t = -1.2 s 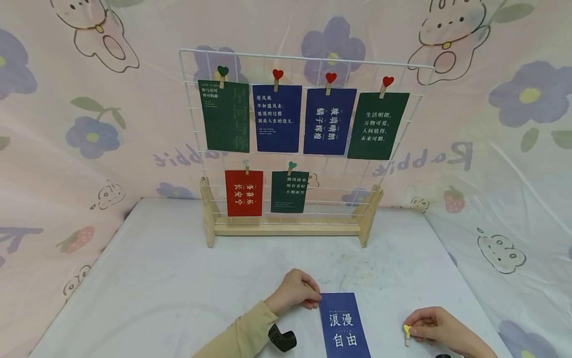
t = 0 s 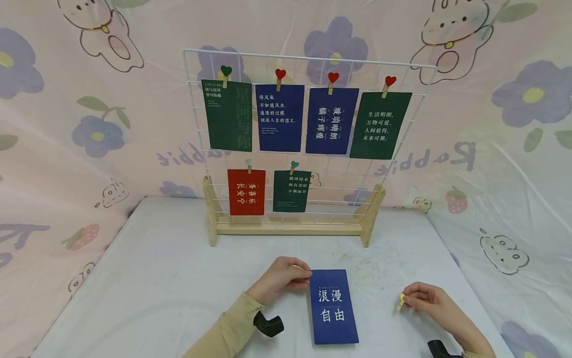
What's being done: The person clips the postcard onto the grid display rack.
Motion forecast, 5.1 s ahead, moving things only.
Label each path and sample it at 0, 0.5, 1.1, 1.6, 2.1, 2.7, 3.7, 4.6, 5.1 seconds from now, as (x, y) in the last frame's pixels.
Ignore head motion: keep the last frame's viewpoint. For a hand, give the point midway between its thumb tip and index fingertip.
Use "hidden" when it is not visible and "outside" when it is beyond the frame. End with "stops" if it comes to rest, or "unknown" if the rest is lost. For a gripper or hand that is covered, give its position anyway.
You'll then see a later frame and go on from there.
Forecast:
blue postcard with four large white characters: (333, 305) (320, 294) (313, 287) (313, 280) (316, 270) (318, 250) (326, 220) (327, 197) (326, 194)
wooden clip with yellow heart: (400, 302) (391, 290) (383, 281) (375, 271) (367, 260) (362, 242) (347, 206) (345, 173) (341, 171)
left hand: (313, 276) (302, 265) (296, 259) (296, 251) (299, 244) (304, 228) (316, 197) (320, 176) (319, 174)
right hand: (407, 298) (396, 286) (389, 278) (380, 267) (374, 257) (368, 238) (354, 202) (353, 169) (351, 168)

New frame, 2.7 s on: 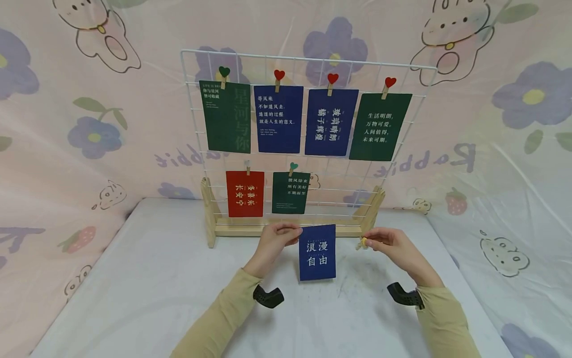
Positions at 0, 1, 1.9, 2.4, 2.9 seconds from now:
blue postcard with four large white characters: (317, 253) (326, 222) (327, 200) stops
wooden clip with yellow heart: (362, 244) (346, 207) (344, 175) (340, 173) (337, 172)
left hand: (303, 230) (315, 199) (319, 178) stops
right hand: (368, 241) (354, 204) (353, 171) (350, 170) (345, 167)

